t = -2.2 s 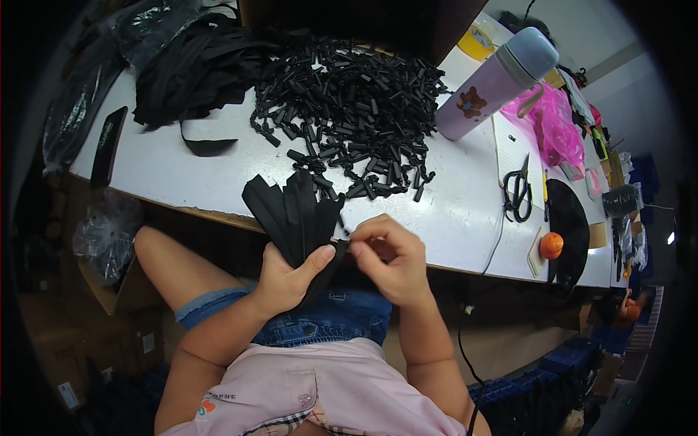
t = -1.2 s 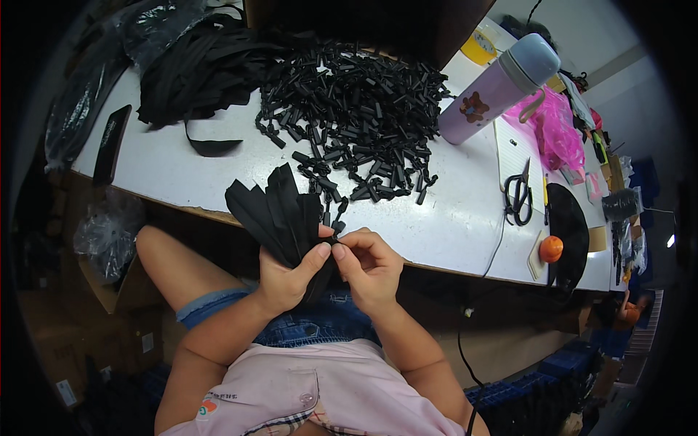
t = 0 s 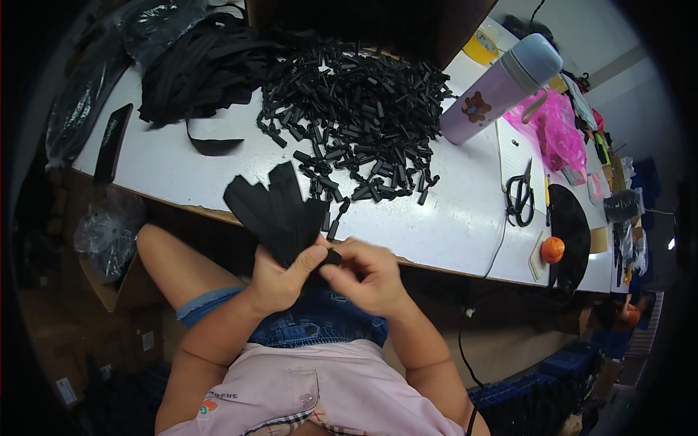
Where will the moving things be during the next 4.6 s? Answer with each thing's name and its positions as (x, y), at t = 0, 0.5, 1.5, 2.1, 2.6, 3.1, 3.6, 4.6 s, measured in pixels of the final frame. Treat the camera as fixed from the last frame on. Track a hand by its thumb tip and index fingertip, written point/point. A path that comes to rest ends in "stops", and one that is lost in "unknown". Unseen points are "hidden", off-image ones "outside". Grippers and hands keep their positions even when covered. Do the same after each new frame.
left hand: (322, 249)/(323, 243) (304, 230)/(322, 247) (334, 253)/(329, 241) (338, 255)/(334, 245) (331, 249)/(331, 234) (331, 255)/(336, 242) (329, 252)/(335, 241) (326, 258)/(325, 243)
right hand: (324, 274)/(332, 267) (348, 288)/(349, 282) (397, 202)/(400, 193) (353, 256)/(352, 244) (341, 255)/(345, 247) (342, 256)/(343, 255) (341, 260)/(341, 256) (335, 256)/(335, 255)

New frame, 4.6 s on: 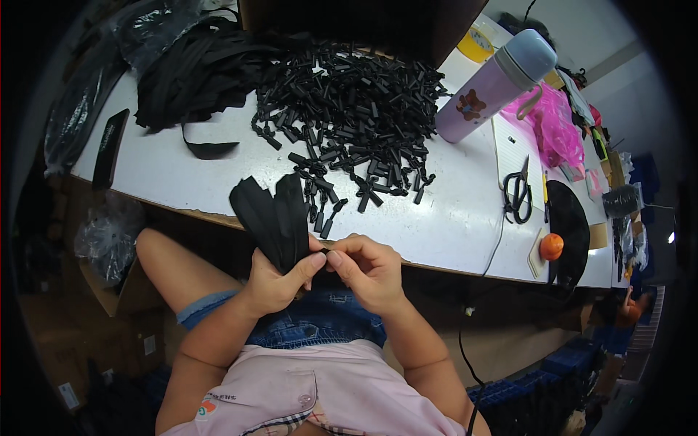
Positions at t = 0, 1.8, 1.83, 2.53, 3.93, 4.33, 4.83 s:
bundle of black zipper tapes: (278, 226) (272, 225) (269, 225) (275, 221) (311, 244) (302, 239) (277, 237)
black zipper slider: (332, 219) (326, 232) (324, 229) (320, 225) hidden hidden hidden
left hand: (321, 259)/(321, 244) (321, 248)/(319, 230) (320, 247)/(318, 230) (321, 252)/(326, 239) (332, 270)/(339, 276) (331, 264)/(336, 258) (315, 263)/(317, 255)
right hand: (331, 257)/(331, 256) (330, 250)/(334, 242) (329, 249)/(332, 242) (334, 248)/(333, 246) (335, 255)/(336, 251) (334, 258)/(335, 243) (324, 263)/(328, 263)

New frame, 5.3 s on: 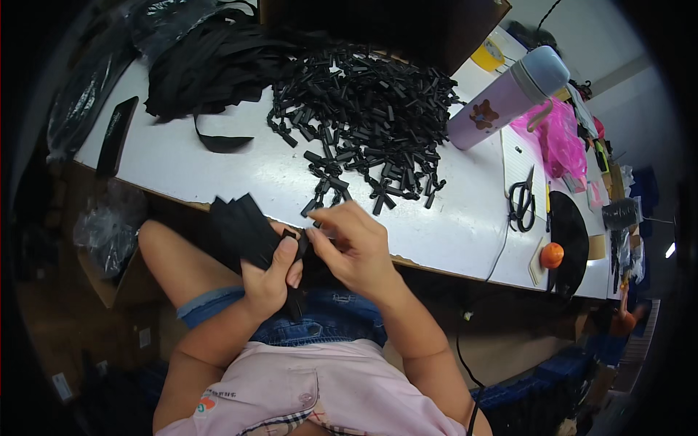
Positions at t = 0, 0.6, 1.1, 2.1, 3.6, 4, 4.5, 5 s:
bundle of black zipper tapes: (251, 234) (283, 229) (293, 233) (281, 226) (281, 233) (309, 234) (273, 233) (278, 224)
left hand: (289, 242)/(292, 238) (322, 245)/(325, 241) (334, 254)/(335, 247) (329, 254)/(330, 239) (327, 254)/(327, 247) (332, 263)/(334, 256) (322, 255)/(321, 246) (306, 233)/(314, 230)
right hand: (317, 234)/(319, 230) (353, 222)/(352, 211) (353, 254)/(346, 242) (343, 255)/(345, 248) (330, 270)/(334, 260) (335, 248)/(337, 220) (332, 260)/(331, 255) (340, 199)/(348, 196)

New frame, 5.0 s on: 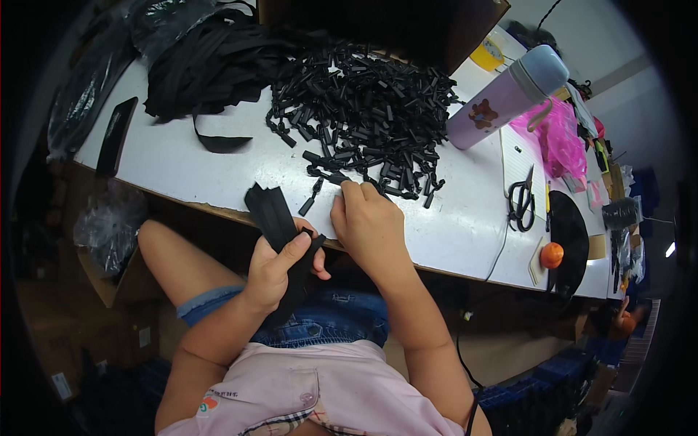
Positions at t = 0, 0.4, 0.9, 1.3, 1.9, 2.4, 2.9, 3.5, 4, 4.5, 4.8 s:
bundle of black zipper tapes: (277, 223) (286, 225) (289, 226) (277, 224) (281, 224) (279, 229) (282, 233) (309, 234) (261, 268) (271, 217) (278, 219)
black zipper slider: (348, 216) (339, 220) (327, 226) (331, 230) hidden hidden hidden hidden hidden hidden hidden
left hand: (306, 233)/(314, 230) (323, 245)/(328, 240) (336, 254)/(334, 247) (326, 245)/(325, 232) (326, 255)/(331, 242) (328, 252)/(331, 240) (332, 260)/(330, 257) (330, 264)/(329, 275) (314, 263)/(312, 253) (304, 231)/(311, 230) (322, 239)/(324, 239)
right hand: (340, 199)/(347, 196) (364, 225)/(369, 220) (349, 250)/(349, 239) (338, 248)/(343, 236) (343, 257)/(342, 253) (340, 259)/(335, 257) (337, 269)/(341, 260) (340, 254)/(342, 244) (322, 247)/(318, 255) (318, 175)/(325, 172) (338, 233)/(332, 221)

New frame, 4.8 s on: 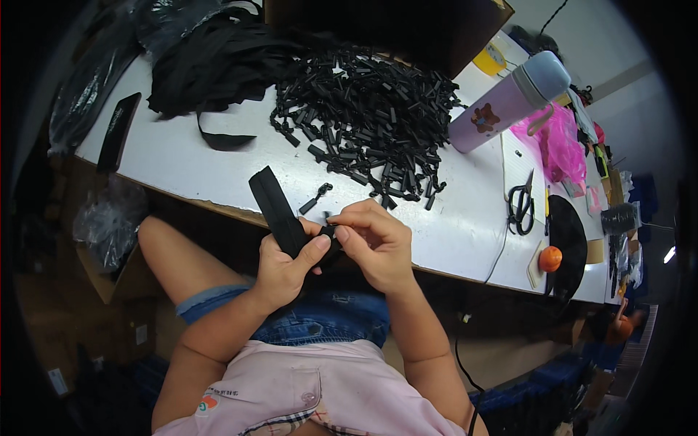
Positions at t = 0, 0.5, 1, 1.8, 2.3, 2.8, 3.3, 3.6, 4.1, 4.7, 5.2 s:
left hand: (325, 239)/(326, 239) (333, 247)/(329, 243) (333, 248)/(329, 242) (327, 247)/(325, 229) (331, 252)/(337, 242) (333, 252)/(336, 235) (332, 257)/(332, 248) (315, 233)/(316, 238) (327, 261)/(326, 248) (320, 236)/(329, 236) (334, 247)/(335, 239)
right hand: (340, 233)/(335, 221) (351, 240)/(344, 228) (348, 240)/(341, 229) (339, 248)/(341, 240) (346, 253)/(345, 251) (344, 253)/(341, 252) (342, 262)/(348, 250) (322, 280)/(325, 263) (337, 253)/(337, 253) (378, 204)/(379, 194) (387, 215)/(390, 208)

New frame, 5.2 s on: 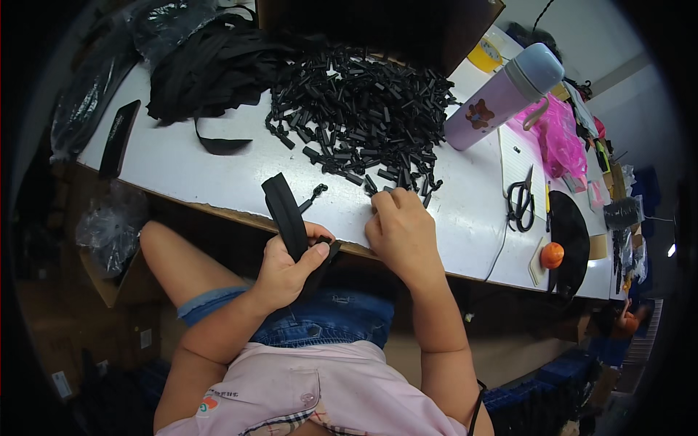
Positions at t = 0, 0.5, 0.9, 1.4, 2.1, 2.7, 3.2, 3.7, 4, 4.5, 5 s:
bundle of black zipper tapes: (288, 220) (292, 220) (281, 223) (281, 224) (280, 222) (304, 231) (304, 242) (295, 233) (303, 242) stops
black zipper slider: hidden (332, 211) (331, 234) hidden hidden hidden hidden hidden hidden hidden hidden
right hand: (381, 214)/(384, 207) (350, 246)/(347, 236) (337, 250)/(338, 238) (342, 256)/(341, 252) (336, 258)/(336, 253) (329, 264)/(332, 243) (344, 252)/(340, 245) (358, 198)/(364, 184) (367, 198)/(374, 185) (373, 190)/(382, 183) (370, 216)/(370, 207)

